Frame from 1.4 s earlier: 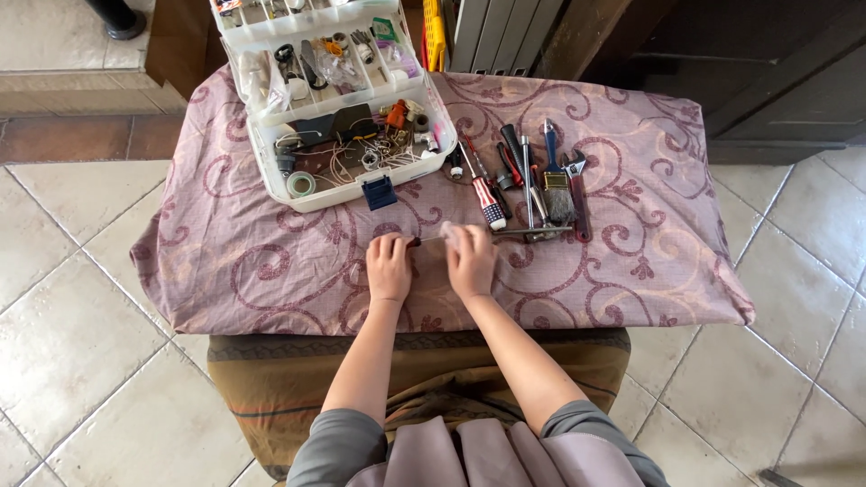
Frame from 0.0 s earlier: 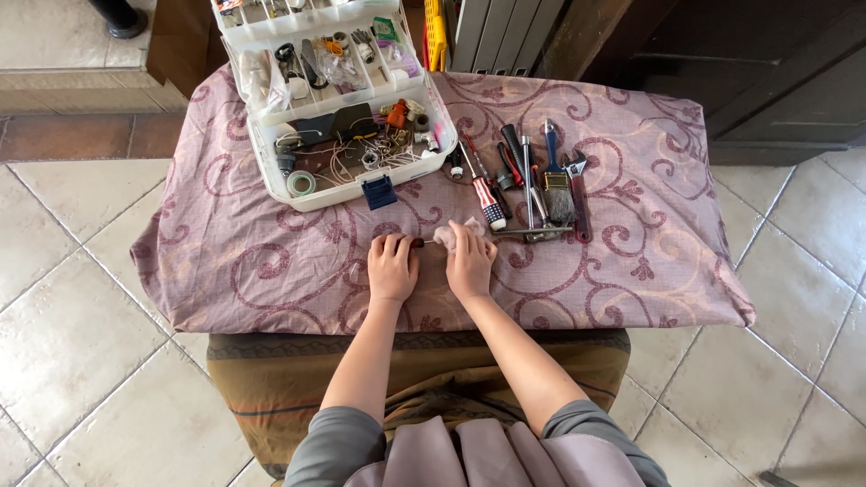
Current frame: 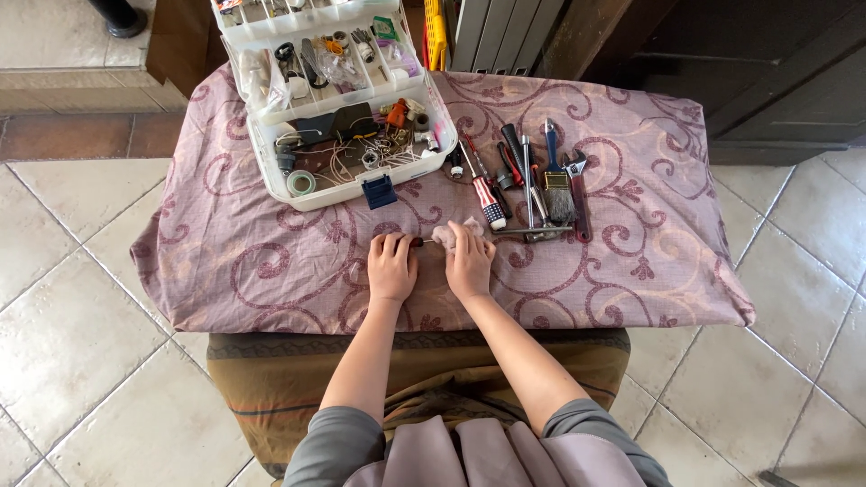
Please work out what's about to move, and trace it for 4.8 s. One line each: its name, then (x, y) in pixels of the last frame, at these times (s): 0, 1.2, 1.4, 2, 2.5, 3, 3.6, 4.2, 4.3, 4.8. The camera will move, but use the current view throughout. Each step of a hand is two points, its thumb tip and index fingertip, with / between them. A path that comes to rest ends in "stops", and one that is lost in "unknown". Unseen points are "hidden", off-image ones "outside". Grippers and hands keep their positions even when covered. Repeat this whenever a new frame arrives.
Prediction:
right hand: (451, 247)/(448, 224) (451, 250)/(439, 233) (451, 249)/(442, 233) (456, 246)/(455, 225) (450, 246)/(452, 226) (440, 254)/(433, 234) (434, 245)/(429, 226) (436, 240)/(432, 223) (446, 235)/(448, 217) (448, 235)/(452, 218)

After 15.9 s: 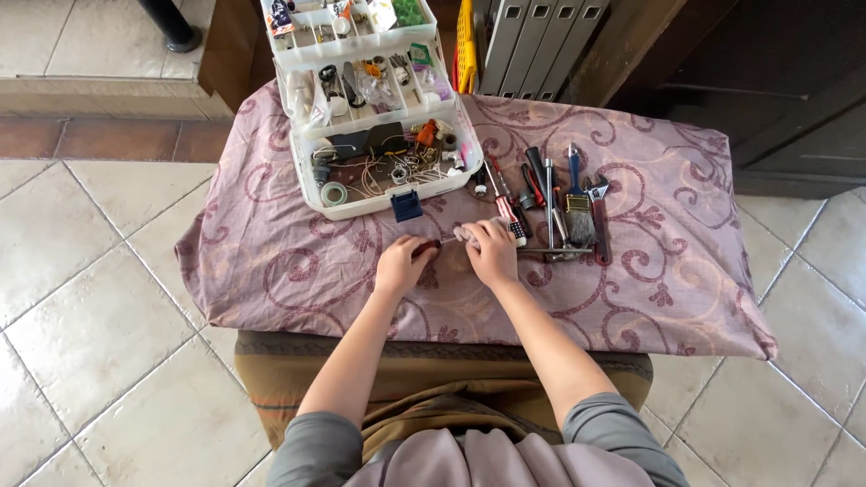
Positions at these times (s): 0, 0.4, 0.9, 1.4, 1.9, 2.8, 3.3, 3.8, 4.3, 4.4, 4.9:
dark red-handled screwdriver: (436, 245) (392, 184) (382, 163) (383, 158) (379, 166) stops
American flag-handled screwdriver: (505, 208) (505, 208) (505, 208) (505, 208) (505, 208) (461, 235) (440, 252) stops
small pale pink cleaning rag: (476, 231) (462, 167) (434, 142) (435, 126) (532, 177) (499, 265) (483, 236) stops
left hand: (433, 250)/(426, 241) (385, 192)/(389, 179) (370, 166)/(371, 154) (362, 152)/(358, 150) (431, 178)/(433, 170) (456, 238)/(456, 234) (430, 261)/(433, 244) (430, 258)/(434, 245) (438, 256)/(433, 240) (438, 257)/(434, 243) (436, 256)/(431, 236)
right hand: (469, 242)/(465, 227) (464, 170)/(458, 163) (428, 146)/(436, 141) (433, 132)/(441, 118) (524, 168)/(536, 164) (507, 236)/(496, 240) (475, 242)/(481, 231) (462, 254)/(461, 240) (457, 255)/(458, 234) (461, 252)/(465, 236) (465, 249)/(467, 233)

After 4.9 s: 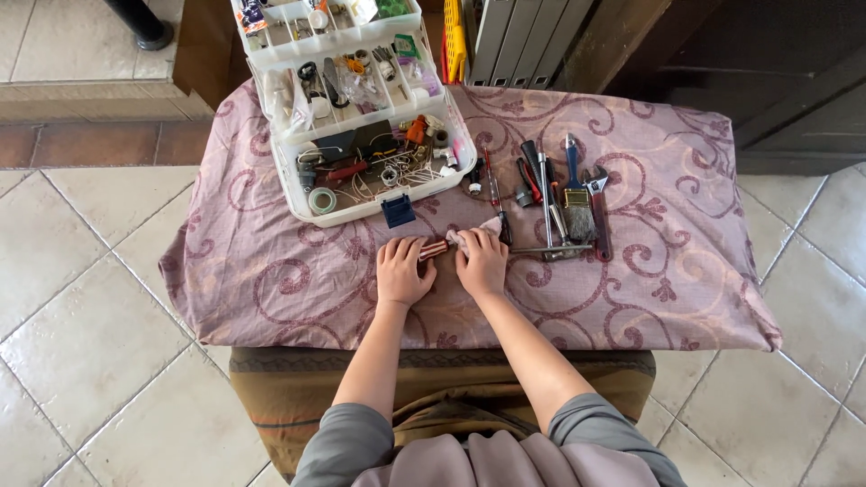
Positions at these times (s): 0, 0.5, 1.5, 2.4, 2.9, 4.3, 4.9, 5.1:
right hand: (459, 249)/(461, 232) (456, 250)/(458, 232) (473, 237)/(478, 221) (468, 241)/(473, 224) (462, 244)/(463, 229) (475, 238)/(479, 219) (480, 238)/(485, 219) (461, 242)/(462, 229)

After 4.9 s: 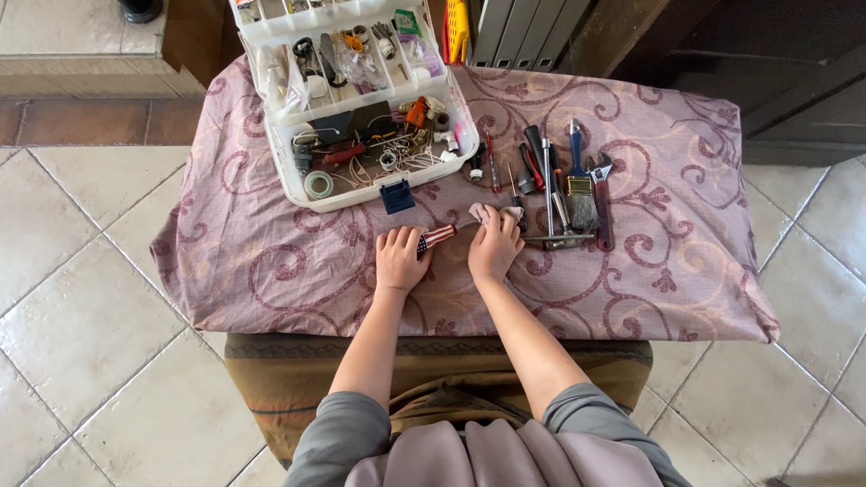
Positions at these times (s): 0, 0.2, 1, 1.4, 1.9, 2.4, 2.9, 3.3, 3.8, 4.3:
small pale pink cleaning rag: (490, 215) (476, 218) (473, 218) (464, 223) (478, 218) (461, 224) (466, 221) (466, 220) (464, 222) (467, 230)
left hand: (429, 246)/(423, 230) (430, 251)/(422, 231) (437, 247)/(426, 226) (434, 250)/(424, 222) (423, 250)/(433, 234) (429, 249)/(422, 225) (429, 242)/(432, 219) (430, 216)/(426, 212) (436, 239)/(426, 217) (433, 241)/(426, 217)
right hand: (483, 225)/(489, 206) (464, 228)/(465, 215) (466, 228)/(469, 211) (451, 236)/(443, 222) (471, 229)/(472, 213) (448, 246)/(437, 225) (454, 234)/(452, 217) (458, 229)/(459, 212) (461, 223)/(464, 212) (472, 222)/(476, 211)

